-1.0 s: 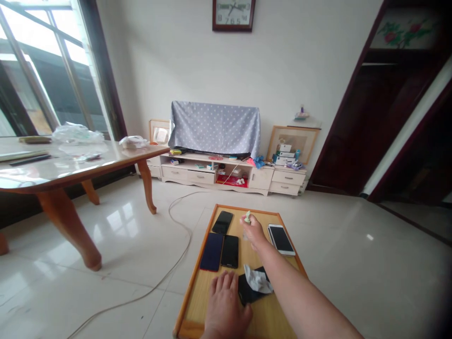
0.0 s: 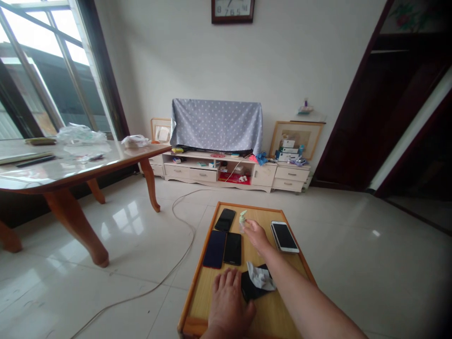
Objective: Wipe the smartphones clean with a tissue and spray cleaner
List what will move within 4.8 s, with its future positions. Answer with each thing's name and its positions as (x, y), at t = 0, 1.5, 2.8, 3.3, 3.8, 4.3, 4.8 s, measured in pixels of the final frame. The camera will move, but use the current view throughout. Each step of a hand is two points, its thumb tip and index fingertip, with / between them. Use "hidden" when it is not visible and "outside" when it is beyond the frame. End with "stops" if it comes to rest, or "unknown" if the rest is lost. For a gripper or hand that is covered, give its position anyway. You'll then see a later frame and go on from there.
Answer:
white tissue: (260, 277) (260, 277) (260, 277) (260, 277) (254, 268) (266, 259) (279, 288)
left hand: (252, 304)/(242, 273) (251, 301)/(242, 271) (252, 302)/(244, 274) (248, 292)/(244, 275) (259, 273)/(260, 277) (280, 271)/(276, 262) (288, 300)/(300, 303)
right hand: (244, 227)/(245, 220) (240, 218)/(243, 218) (244, 241)/(241, 223) (290, 299)/(274, 283) (298, 306)/(278, 286) (285, 312)/(264, 296) (284, 307)/(267, 284)

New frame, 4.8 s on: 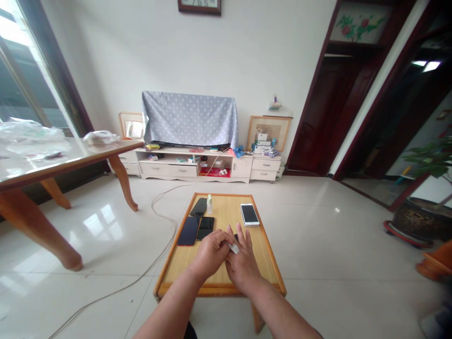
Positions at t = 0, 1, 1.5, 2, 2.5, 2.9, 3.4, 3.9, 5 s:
white tissue: (233, 248) (220, 229) (221, 223) (226, 233) (226, 243) (210, 226) (229, 234) (223, 232) (234, 236)
left hand: (227, 246)/(235, 247) (217, 231)/(217, 234) (219, 226)/(222, 224) (228, 240)/(235, 244) (225, 234)/(227, 232) (207, 222)/(208, 221) (229, 229)/(229, 234) (225, 229)/(223, 232) (232, 240)/(236, 246)
right hand: (228, 254)/(216, 240) (232, 254)/(216, 253) (235, 241)/(236, 221) (241, 240)/(233, 223) (232, 240)/(220, 229) (257, 227)/(235, 220) (255, 226)/(225, 223) (228, 252)/(226, 226) (227, 261)/(217, 237)

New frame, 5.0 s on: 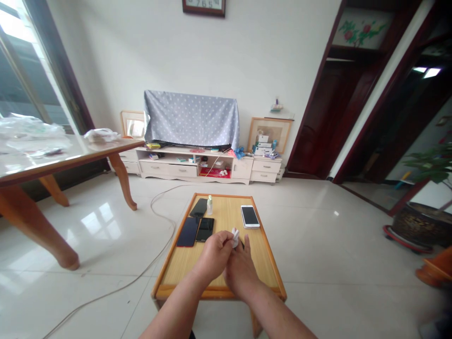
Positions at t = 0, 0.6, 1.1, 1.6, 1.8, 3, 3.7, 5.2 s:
white tissue: (235, 238) (221, 233) (258, 238) (230, 251) (226, 248) (227, 242) (222, 235) (228, 247)
left hand: (234, 242)/(238, 248) (219, 234)/(218, 236) (211, 251)/(211, 250) (216, 265)/(208, 247) (215, 265)/(209, 245) (210, 266)/(205, 245) (211, 262)/(206, 241) (216, 262)/(208, 245)
right hand: (228, 264)/(218, 239) (241, 236)/(235, 236) (258, 232)/(256, 233) (243, 238)/(241, 232) (231, 252)/(226, 242) (217, 253)/(218, 242) (218, 243)/(215, 235) (231, 252)/(225, 253)

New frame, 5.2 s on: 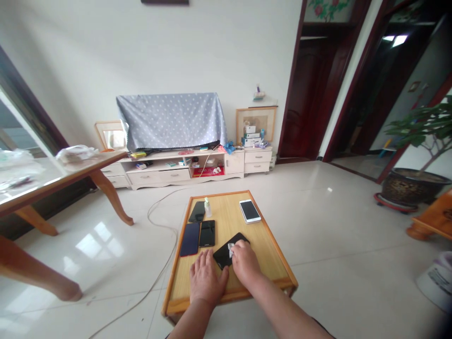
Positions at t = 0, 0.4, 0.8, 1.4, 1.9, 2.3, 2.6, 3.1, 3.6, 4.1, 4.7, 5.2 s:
white tissue: (232, 250) (238, 241) (234, 242) (228, 244) (224, 245) (230, 244) (237, 242) (234, 248) (239, 244) (237, 246) (224, 261) (224, 252)
right hand: (236, 254)/(230, 256) (238, 244)/(234, 242) (228, 249)/(228, 241) (221, 251)/(221, 244) (219, 253)/(219, 245) (223, 253)/(223, 246) (231, 250)/(230, 245) (228, 255)/(227, 251) (233, 251)/(235, 244) (231, 253)/(234, 246) (218, 269)/(219, 263) (218, 261)/(218, 259)

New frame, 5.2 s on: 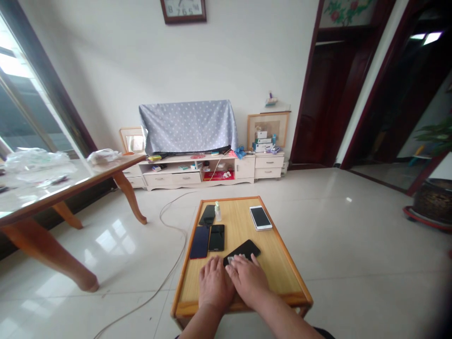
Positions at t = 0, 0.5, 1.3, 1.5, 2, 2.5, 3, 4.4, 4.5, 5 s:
white tissue: (234, 258) (236, 254) (247, 245) (242, 249) (243, 255) (248, 259) (247, 259) (238, 256) (233, 259) (236, 250)
right hand: (229, 267)/(228, 265) (227, 263)/(227, 259) (245, 244)/(245, 239) (235, 257)/(235, 252) (237, 262)/(234, 262) (241, 267)/(240, 265) (241, 268)/(240, 260) (233, 264)/(231, 258) (229, 268)/(226, 263) (233, 258)/(229, 252)

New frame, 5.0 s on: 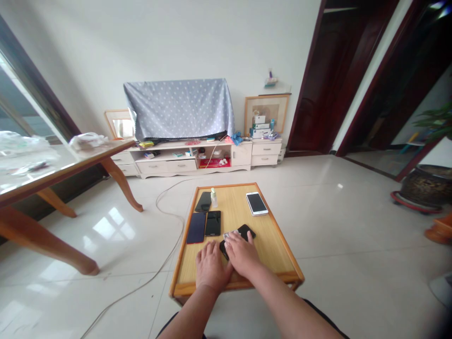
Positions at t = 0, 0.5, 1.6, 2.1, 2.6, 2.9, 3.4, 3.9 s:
white tissue: (232, 235) (237, 243) (243, 245) (251, 234) (253, 230) stops
left hand: (227, 258)/(220, 243) (228, 258)/(220, 244) (230, 260)/(223, 243) (230, 260)/(225, 244) (224, 253)/(222, 245) (220, 252)/(222, 249) (218, 250)/(220, 253) (231, 258)/(219, 240)
right hand: (229, 243)/(225, 237) (234, 252)/(230, 245) (248, 244)/(246, 248) (256, 230)/(254, 230) (253, 228)/(250, 228) (251, 232)/(249, 228) (246, 231)/(248, 231) (248, 231)/(250, 233)

